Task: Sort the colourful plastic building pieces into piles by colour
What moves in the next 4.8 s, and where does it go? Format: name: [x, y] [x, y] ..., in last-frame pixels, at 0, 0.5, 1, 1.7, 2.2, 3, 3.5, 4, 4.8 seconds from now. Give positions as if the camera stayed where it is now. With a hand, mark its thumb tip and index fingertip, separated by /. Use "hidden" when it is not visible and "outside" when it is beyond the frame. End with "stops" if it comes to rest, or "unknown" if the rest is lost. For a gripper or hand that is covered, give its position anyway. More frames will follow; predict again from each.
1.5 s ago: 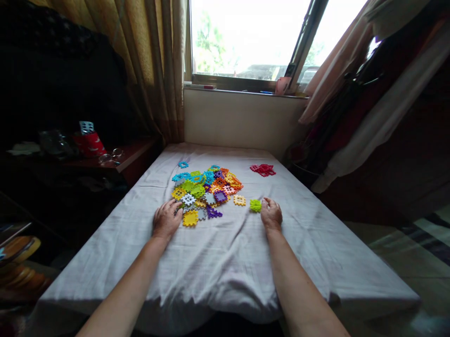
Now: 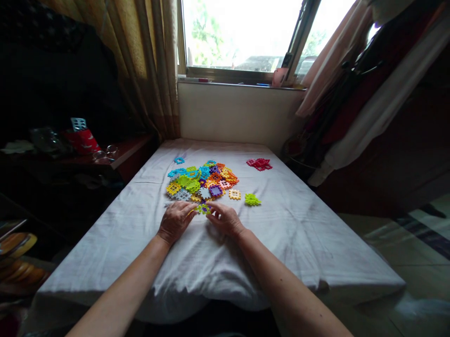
green open piece: [202, 209] [248, 197] [253, 199] [258, 195] [258, 195] hidden hidden hidden hidden
green square piece: [193, 186] [193, 186] [193, 186] [193, 186] [191, 186] [258, 194] stops
lime green tile: hidden hidden hidden hidden hidden hidden hidden [183, 176] [205, 192]
left hand: [195, 212]/[198, 206] [187, 206]/[190, 198] [184, 205]/[187, 198] [174, 201]/[175, 196] [173, 201]/[175, 196] [172, 201]/[173, 196] [174, 202]/[176, 198] [161, 201]/[162, 196] [164, 199]/[165, 195]
right hand: [209, 216]/[204, 205] [252, 200]/[253, 194] [253, 201]/[258, 194] [221, 190]/[220, 185] [192, 192]/[192, 192] [270, 193]/[269, 192] [259, 192]/[257, 187] [181, 183]/[182, 173] [210, 187]/[210, 188]

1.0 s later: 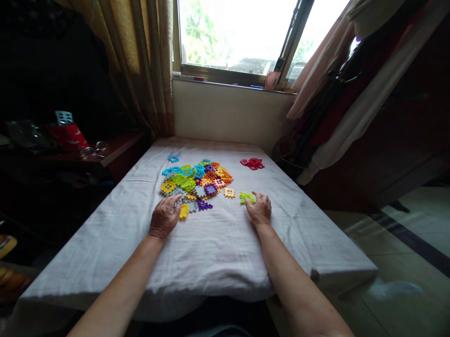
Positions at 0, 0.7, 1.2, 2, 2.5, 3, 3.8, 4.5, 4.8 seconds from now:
green square piece: [188, 184] [188, 184] [186, 185] [252, 193] [252, 192] [252, 192] [252, 192] [252, 192] hidden
lime green tile: hidden hidden hidden hidden hidden [178, 175] [201, 191] [218, 197] [255, 180]
left hand: [179, 204]/[182, 197] [169, 200]/[170, 195] [168, 200]/[170, 195] [167, 200]/[168, 195] [169, 201]/[170, 197] [156, 200]/[156, 195] [159, 198]/[159, 194] stops
right hand: [247, 200]/[251, 193] [216, 189]/[215, 184] [188, 190]/[187, 191] [262, 192]/[261, 190] [252, 191]/[251, 186] [176, 182]/[176, 172] [206, 185]/[205, 187] [223, 200]/[217, 197] [260, 186]/[257, 183]

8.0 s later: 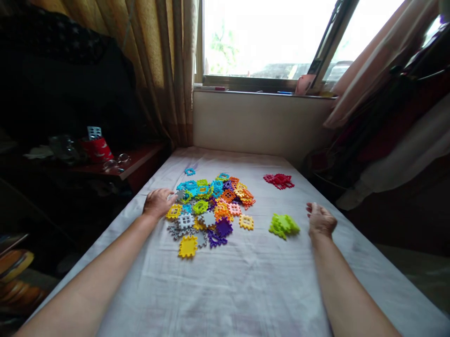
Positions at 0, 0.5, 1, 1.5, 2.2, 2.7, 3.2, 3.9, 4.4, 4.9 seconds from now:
green square frame piece: [184, 196] [187, 193] [260, 210] [269, 216] [269, 217] [269, 217] hidden hidden hidden hidden
green lattice piece: hidden hidden hidden hidden hidden [198, 190] [275, 216] [271, 218] stops
green round-hole square piece: [200, 207] [200, 207] [200, 207] [200, 207] [200, 207] [200, 207] [200, 207] [203, 206] [205, 206] [270, 203]
left hand: [176, 198]/[176, 197] [182, 195]/[182, 196] [254, 211]/[253, 210] [266, 218]/[265, 214] [201, 209]/[198, 204] [200, 188]/[200, 188] [275, 208]/[277, 210] [201, 207]/[199, 200] [201, 203]/[200, 201] [267, 203]/[265, 205]

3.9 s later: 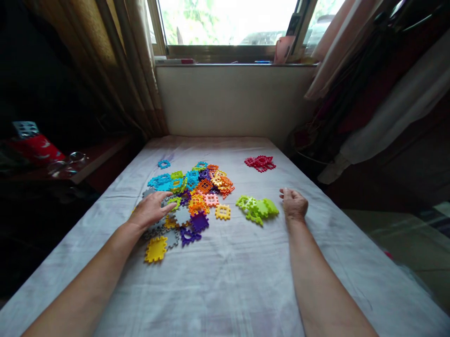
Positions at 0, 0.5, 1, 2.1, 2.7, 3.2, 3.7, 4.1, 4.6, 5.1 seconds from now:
green round-hole square piece: [174, 202] [174, 203] [244, 191] [248, 192] [248, 187] [248, 187] hidden hidden hidden hidden
green frame piece: hidden hidden hidden hidden hidden [186, 180] [252, 190] [248, 190] stops
left hand: [173, 203]/[172, 196] [171, 200]/[172, 197] [242, 191]/[241, 193] [173, 206]/[177, 200] [144, 201]/[149, 196] [140, 200]/[144, 197] [143, 201]/[146, 198] stops
right hand: [284, 187]/[279, 191] [283, 188]/[278, 191] [283, 188]/[277, 191] [245, 195]/[249, 186] [200, 185]/[201, 186] [193, 179]/[193, 175] [256, 192]/[257, 189] [256, 192]/[254, 189] [171, 193]/[174, 184] [175, 208]/[175, 207]

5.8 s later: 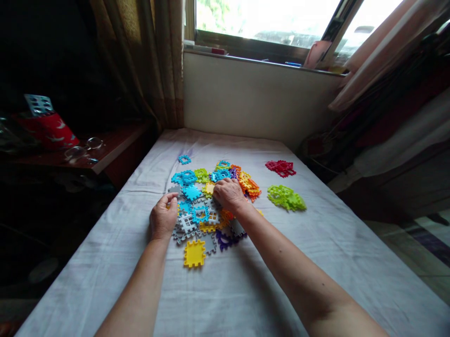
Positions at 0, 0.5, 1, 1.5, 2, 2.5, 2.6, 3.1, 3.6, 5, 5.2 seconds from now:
green notched piece: hidden [207, 192] [207, 188] [209, 190] [208, 191] [281, 194] [282, 195] [289, 196] hidden hidden hidden
right hand: [215, 193]/[216, 195] [202, 198]/[208, 195] [204, 194]/[212, 192] [209, 191]/[210, 190] [205, 191]/[204, 192] [288, 189]/[284, 191] [289, 192]/[285, 195] [248, 186]/[245, 187] [210, 192]/[215, 196] [297, 190]/[294, 192] [297, 191]/[294, 192]

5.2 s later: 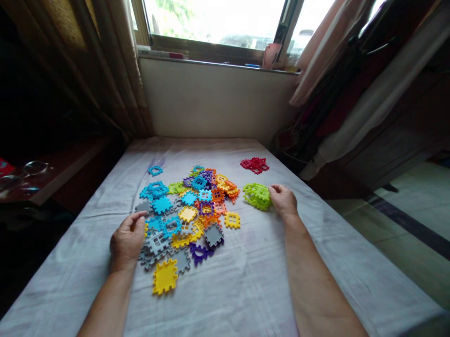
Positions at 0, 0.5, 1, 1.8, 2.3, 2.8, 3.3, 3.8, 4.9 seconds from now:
green flat piece: hidden [194, 174] [194, 172] [268, 176] [260, 192] [260, 192] hidden hidden hidden
lime green notched piece: hidden hidden hidden hidden hidden hidden [191, 179] [194, 180] [263, 188]
right hand: [269, 188]/[267, 189] [241, 180]/[238, 178] [197, 175]/[197, 175] [270, 179]/[269, 179] [257, 176]/[256, 178] [186, 187]/[188, 179] [197, 195]/[199, 197] [196, 183]/[195, 177] [265, 181]/[264, 181]

